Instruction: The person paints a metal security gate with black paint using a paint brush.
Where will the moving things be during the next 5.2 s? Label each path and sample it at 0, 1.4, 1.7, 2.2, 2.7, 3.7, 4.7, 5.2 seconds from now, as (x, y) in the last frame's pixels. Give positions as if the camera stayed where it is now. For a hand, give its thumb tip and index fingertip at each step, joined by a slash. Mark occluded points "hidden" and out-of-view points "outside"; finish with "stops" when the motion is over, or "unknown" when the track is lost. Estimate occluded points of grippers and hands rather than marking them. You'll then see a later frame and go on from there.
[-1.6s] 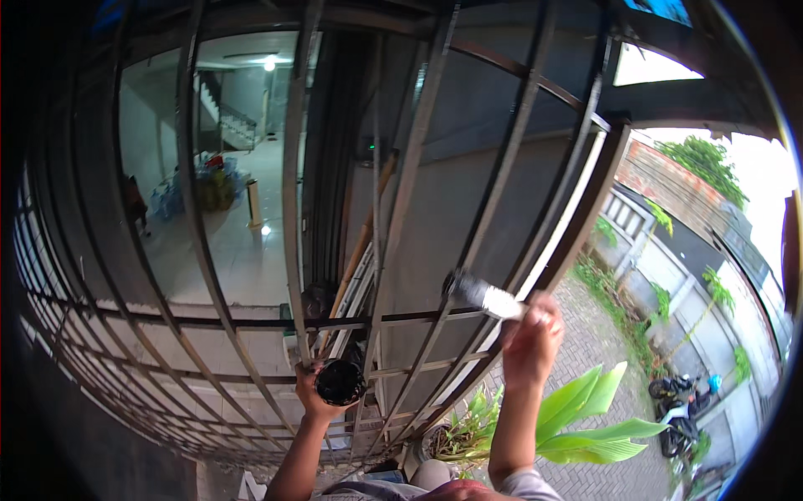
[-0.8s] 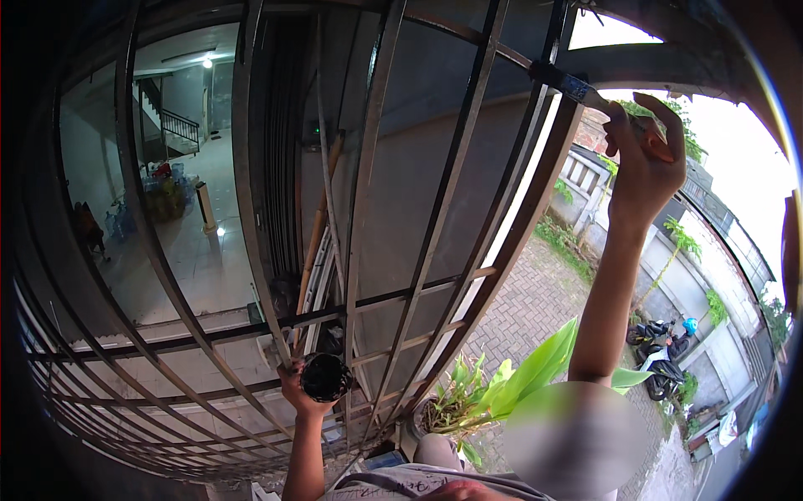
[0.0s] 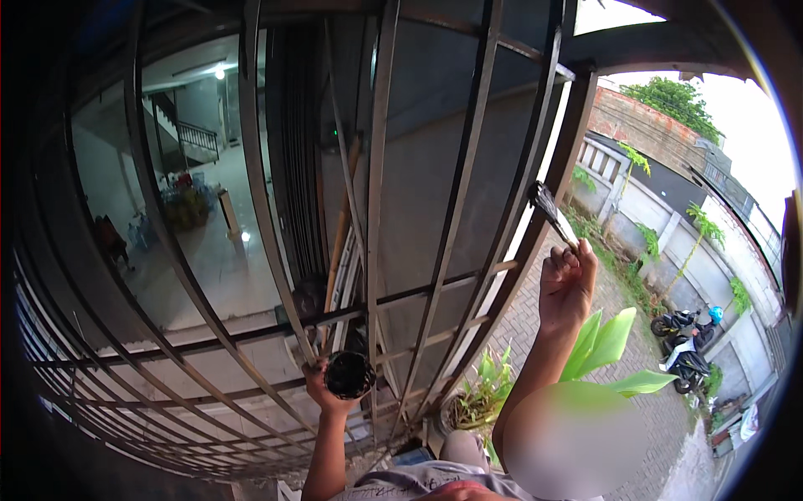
paint brush with orange handle: (562, 228) outside outside outside outside outside (569, 24) (550, 74)
right hand: (589, 245)/(581, 239) outside outside outside outside outside (569, 21)/(565, 26) (554, 55)/(558, 62)

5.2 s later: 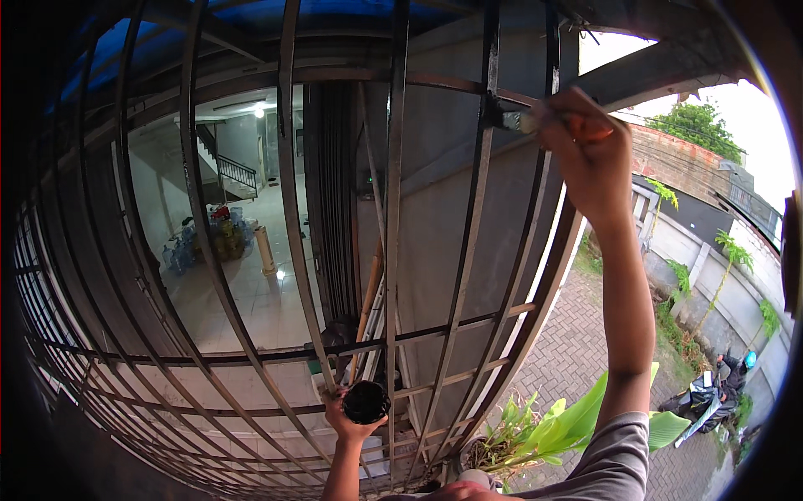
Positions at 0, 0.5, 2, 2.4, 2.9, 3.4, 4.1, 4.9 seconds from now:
paint brush with orange handle: (542, 123) (549, 89) (551, 139) (544, 143) (550, 149) (530, 186) (540, 179) (537, 196)
right hand: (543, 104)/(549, 110) (560, 90)/(558, 95) (569, 125)/(562, 121) (551, 144)/(550, 143) (553, 155)/(552, 155) (547, 176)/(546, 177) (550, 184)/(552, 189) (546, 199)/(547, 193)

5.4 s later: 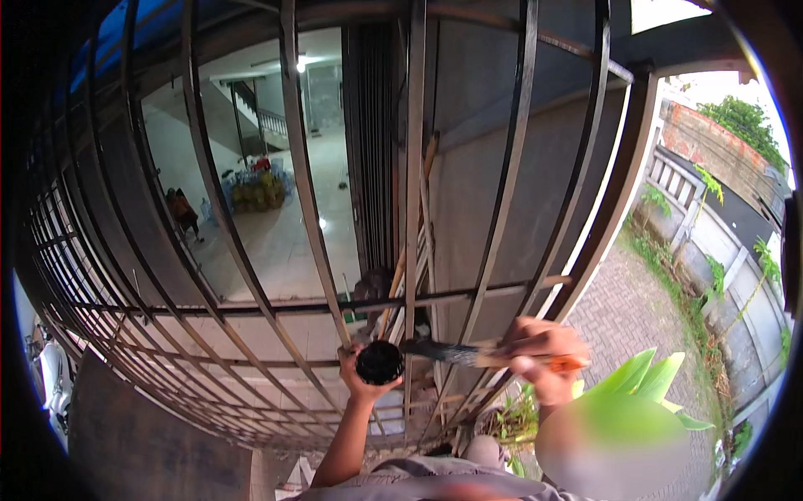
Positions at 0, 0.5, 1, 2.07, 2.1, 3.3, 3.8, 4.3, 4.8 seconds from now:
paint brush with orange handle: (492, 358) (418, 379) (419, 376) (389, 369) (388, 369) (510, 340) (511, 322) (560, 207) (593, 139)
right hand: (514, 359)/(515, 354) (421, 382)/(424, 377) (416, 393)/(423, 372) (399, 378)/(394, 366) (400, 375)/(396, 363) (511, 350)/(514, 345) (520, 324)/(526, 323) (570, 189)/(578, 196) (599, 134)/(599, 147)

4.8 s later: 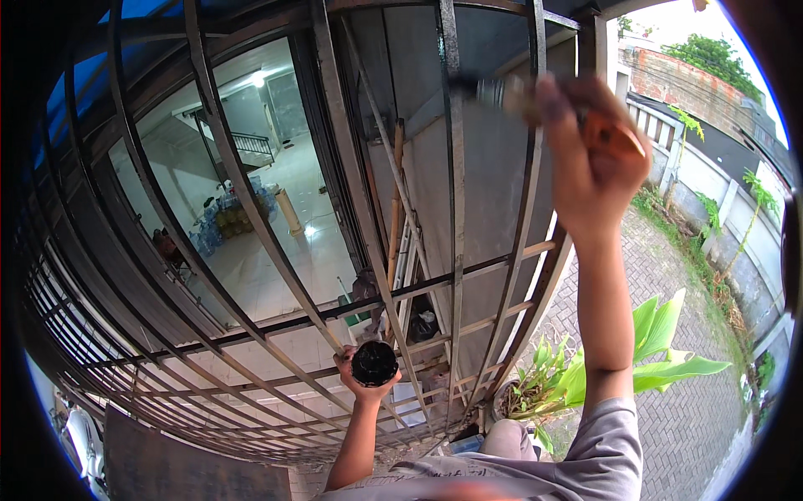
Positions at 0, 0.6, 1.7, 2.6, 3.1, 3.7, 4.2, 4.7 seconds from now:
paint brush with orange handle: (533, 100) (554, 94) (559, 109) (549, 160) (501, 214) (501, 197) (486, 240) (489, 239)
right hand: (538, 93)/(542, 108) (571, 70)/(559, 81) (567, 93)/(567, 99) (557, 144)/(556, 147) (513, 223)/(520, 222) (508, 212)/(518, 208) (492, 250)/(504, 244) (502, 242)/(506, 239)

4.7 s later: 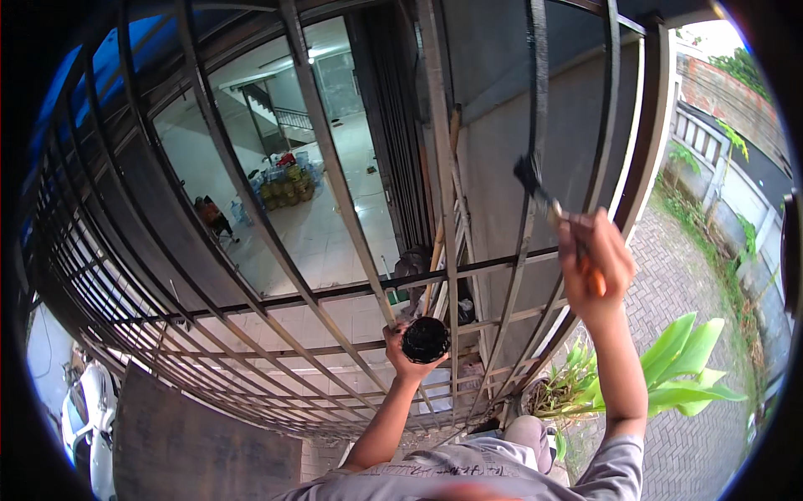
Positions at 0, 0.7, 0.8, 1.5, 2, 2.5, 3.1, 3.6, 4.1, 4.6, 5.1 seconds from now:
paint brush with orange handle: (560, 220) (597, 189) (597, 187) (601, 184) (571, 217) (567, 212) (597, 262) (635, 267) (627, 211) (631, 263) (614, 274)
small cup of black paint: (424, 339) (428, 339) (427, 340) (424, 337) (421, 340) (421, 344) (417, 354) (382, 363) (400, 354) (374, 364) (367, 365)
left hand: (447, 352)/(404, 326) (444, 346)/(409, 326) (443, 348)/(408, 328) (445, 350)/(404, 324) (445, 351)/(406, 327) (445, 358)/(405, 330) (447, 369)/(405, 337) (413, 369)/(392, 346) (423, 360)/(391, 337) (400, 366)/(388, 348) (393, 367)/(376, 351)
right hand: (571, 225)/(575, 222) (603, 189)/(607, 172) (597, 190)/(603, 171) (596, 183)/(604, 162) (577, 232)/(578, 212) (577, 221)/(574, 205) (603, 274)/(606, 264) (640, 308)/(638, 269) (610, 221)/(617, 194) (617, 309)/(626, 266) (589, 308)/(593, 279)

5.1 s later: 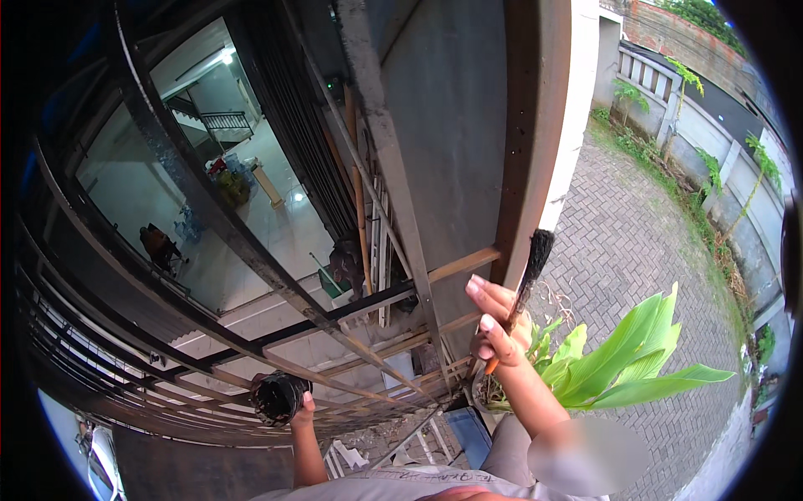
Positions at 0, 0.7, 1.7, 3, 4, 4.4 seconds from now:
paint brush with orange handle: (518, 303) (572, 229) (566, 227) (578, 215) stops
small cup of black paint: (281, 397) (285, 389) (277, 394) hidden (281, 400) (298, 391)
right hand: (475, 359)/(478, 318) (524, 215)/(563, 203) (508, 211)/(555, 192) (511, 202)/(550, 190) (508, 204)/(548, 194) (525, 195)/(556, 189)

